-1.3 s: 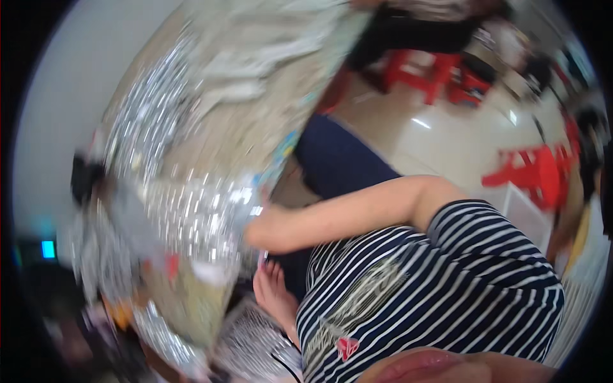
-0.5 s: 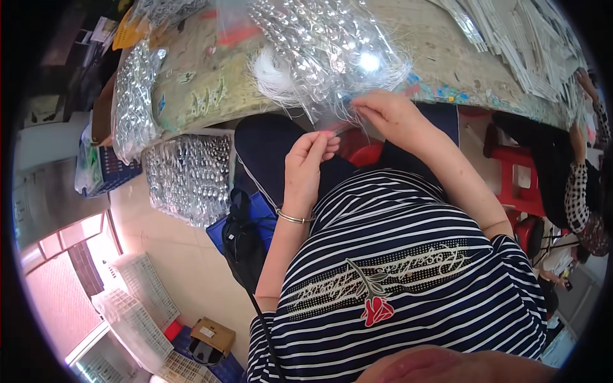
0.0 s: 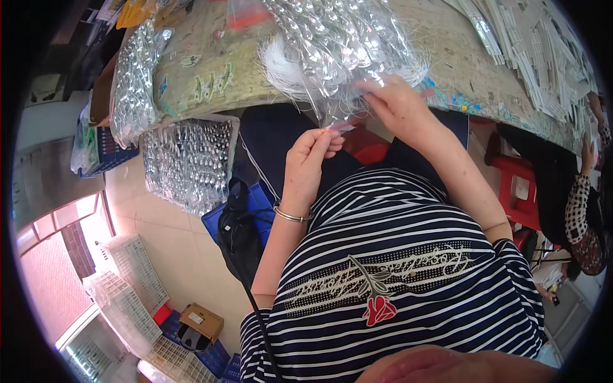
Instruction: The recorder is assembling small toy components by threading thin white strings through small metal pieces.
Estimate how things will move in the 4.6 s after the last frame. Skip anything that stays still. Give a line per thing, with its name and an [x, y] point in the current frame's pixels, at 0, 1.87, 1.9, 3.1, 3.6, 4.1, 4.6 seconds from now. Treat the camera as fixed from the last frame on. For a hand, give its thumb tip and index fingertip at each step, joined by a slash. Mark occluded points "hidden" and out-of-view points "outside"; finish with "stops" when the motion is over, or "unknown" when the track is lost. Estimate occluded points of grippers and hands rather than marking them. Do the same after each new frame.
clear bag of silver spirals: [337, 53] [351, 62] [350, 62] [355, 65] [351, 66] [352, 70] [353, 65]
thin red adhesive backing strip: [352, 120] [381, 110] [381, 110] [370, 115] [375, 113] [373, 114] [400, 103]
left hand: [325, 135]/[336, 133] [346, 152]/[347, 134] [346, 153]/[347, 134] [332, 153]/[335, 139] [321, 143]/[331, 136] [306, 111]/[325, 123] [323, 117]/[334, 126]
right hand: [369, 97]/[359, 86] [406, 121]/[384, 104] [407, 117]/[386, 100] [420, 101]/[403, 83] [414, 113]/[394, 92] [389, 129]/[380, 117] [343, 130]/[336, 120]

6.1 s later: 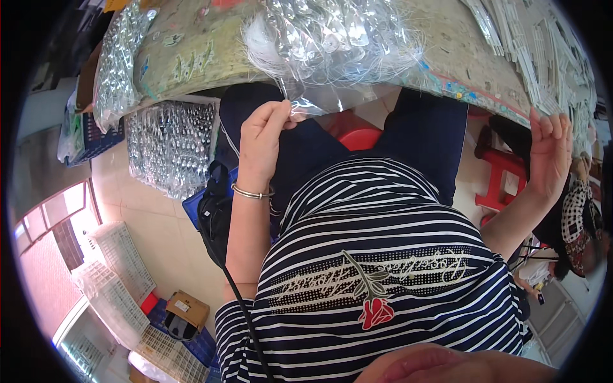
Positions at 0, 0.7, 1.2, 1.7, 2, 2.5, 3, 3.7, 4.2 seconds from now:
clear bag of silver spirals: [335, 43] [337, 50] [335, 49] [338, 45] [337, 46] [333, 30] [332, 25] [322, 5] outside
thin red adhesive backing strip: [479, 93] hidden hidden hidden hidden [467, 112] [442, 120] [431, 129] [434, 125]
left hand: [284, 105]/[298, 110] [283, 118]/[287, 114] [292, 110]/[291, 96] [293, 108]/[294, 95] [283, 109]/[286, 102] [279, 99]/[275, 97] [279, 80]/[272, 91] [295, 74]/[295, 79] [313, 57]/[308, 75]
right hand: [564, 137]/[560, 121] [444, 108]/[446, 92] [415, 85]/[410, 68] [412, 82]/[408, 73] [418, 81]/[413, 74] [417, 60]/[412, 59] [406, 53]/[406, 47] [394, 51]/[402, 53] [402, 37]/[403, 51]

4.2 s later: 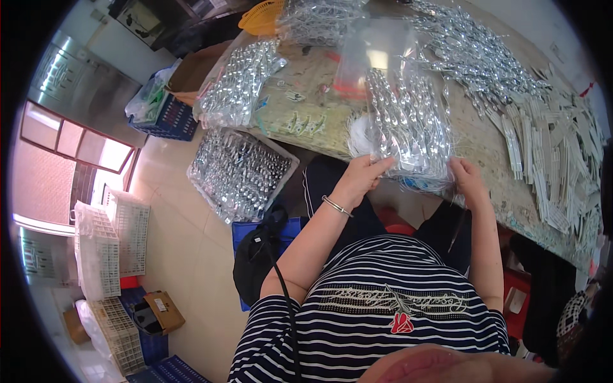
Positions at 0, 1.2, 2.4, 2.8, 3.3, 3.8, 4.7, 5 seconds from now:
clear bag of silver spirals: [409, 115] [380, 129] [238, 80] stops
thin red adhesive backing strip: [457, 230] hidden [299, 130] [319, 170] [294, 205] [307, 203] [333, 199] [333, 199]
bundle of white strings: [361, 136] [361, 136] [361, 136] [361, 136] [361, 136] [361, 136] [397, 136] [412, 133]
left hand: [392, 160]/[385, 171] [344, 202]/[346, 205] [336, 229]/[339, 218] [343, 213]/[315, 183] [313, 232]/[310, 222] [321, 213]/[322, 191] [402, 174]/[403, 175] [410, 182]/[414, 172]
right hand: [451, 159]/[449, 169] [414, 164]/[408, 150] [263, 84]/[272, 90] [315, 183]/[310, 194] [387, 214]/[384, 208] [412, 186]/[418, 157] [425, 144]/[425, 137] [452, 133]/[454, 126]

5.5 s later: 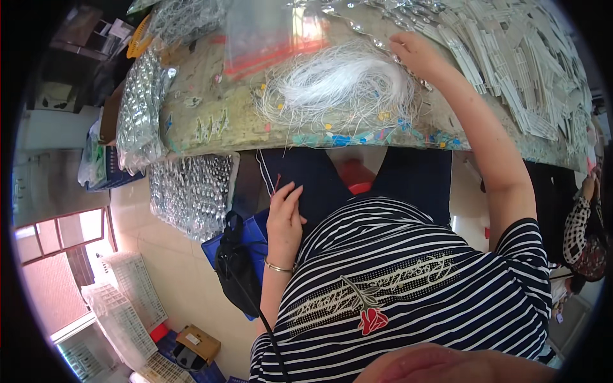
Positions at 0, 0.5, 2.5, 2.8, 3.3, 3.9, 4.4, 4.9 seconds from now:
twisted silver metal strip: [380, 44] [370, 25] [227, 214] [234, 223] [269, 177] [298, 175] [302, 172] [304, 177]
single white string: hidden hidden hidden [282, 151] [305, 112] [465, 57] [315, 157] [314, 163]
left hand: [297, 205]/[302, 190] [270, 231]/[269, 212] [197, 192]/[189, 172] [212, 188]/[215, 167] [276, 189]/[274, 171] [311, 196]/[298, 167] [309, 189]/[304, 164] [312, 194]/[303, 160]
right hand: [389, 49]/[391, 40] [401, 36]/[404, 32] [293, 191]/[282, 178] [295, 154]/[275, 147] [311, 115]/[308, 112] [478, 49]/[466, 39] [331, 164]/[314, 154] [328, 167]/[314, 139]

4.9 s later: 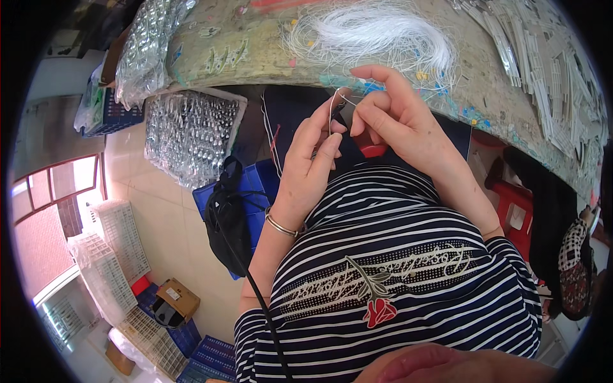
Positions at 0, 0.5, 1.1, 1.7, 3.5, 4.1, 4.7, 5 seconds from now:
twisted silver metal strip: [335, 115] [343, 123] [350, 135] [353, 146] hidden hidden [272, 205] [272, 206]
single white string: [350, 101] [348, 102] [357, 123] [364, 131] [324, 160] [373, 125] [362, 130] [364, 128]
left hand: [338, 139]/[333, 100] [344, 149]/[341, 105] [341, 158]/[353, 119] [352, 163]/[360, 131] [319, 129]/[322, 128] [334, 137]/[339, 135] [355, 136]/[362, 132] [360, 140]/[366, 134]
right hand: [367, 109]/[354, 76] [364, 109]/[352, 81] [368, 116]/[359, 112] [365, 114]/[360, 119] [348, 174]/[336, 163] [413, 111]/[408, 110] [376, 125]/[373, 120] [377, 122]/[371, 119]

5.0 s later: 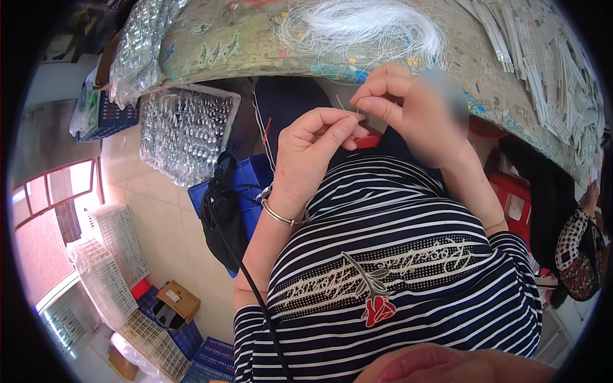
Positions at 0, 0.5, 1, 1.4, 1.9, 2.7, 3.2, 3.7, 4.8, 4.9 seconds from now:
single white string: [354, 112] [356, 120] [356, 116] [354, 110] [357, 115] [361, 124] [362, 108] [365, 104] [349, 112] [343, 108]
left hand: [350, 124]/[357, 119] [359, 133]/[363, 131] [354, 130]/[359, 127] [347, 122]/[351, 118] [349, 126]/[353, 121] [351, 129]/[354, 123] [337, 127]/[337, 117] [350, 129]/[351, 118] [344, 121]/[347, 111] [343, 119]/[346, 113]
right hand: [367, 105]/[361, 103] [362, 108]/[353, 107] [361, 106]/[357, 110] [368, 102]/[356, 104] [368, 106]/[360, 109] [364, 114]/[360, 114] [392, 92]/[393, 92] [389, 96]/[381, 106] [366, 125]/[360, 120] [361, 127]/[355, 121]

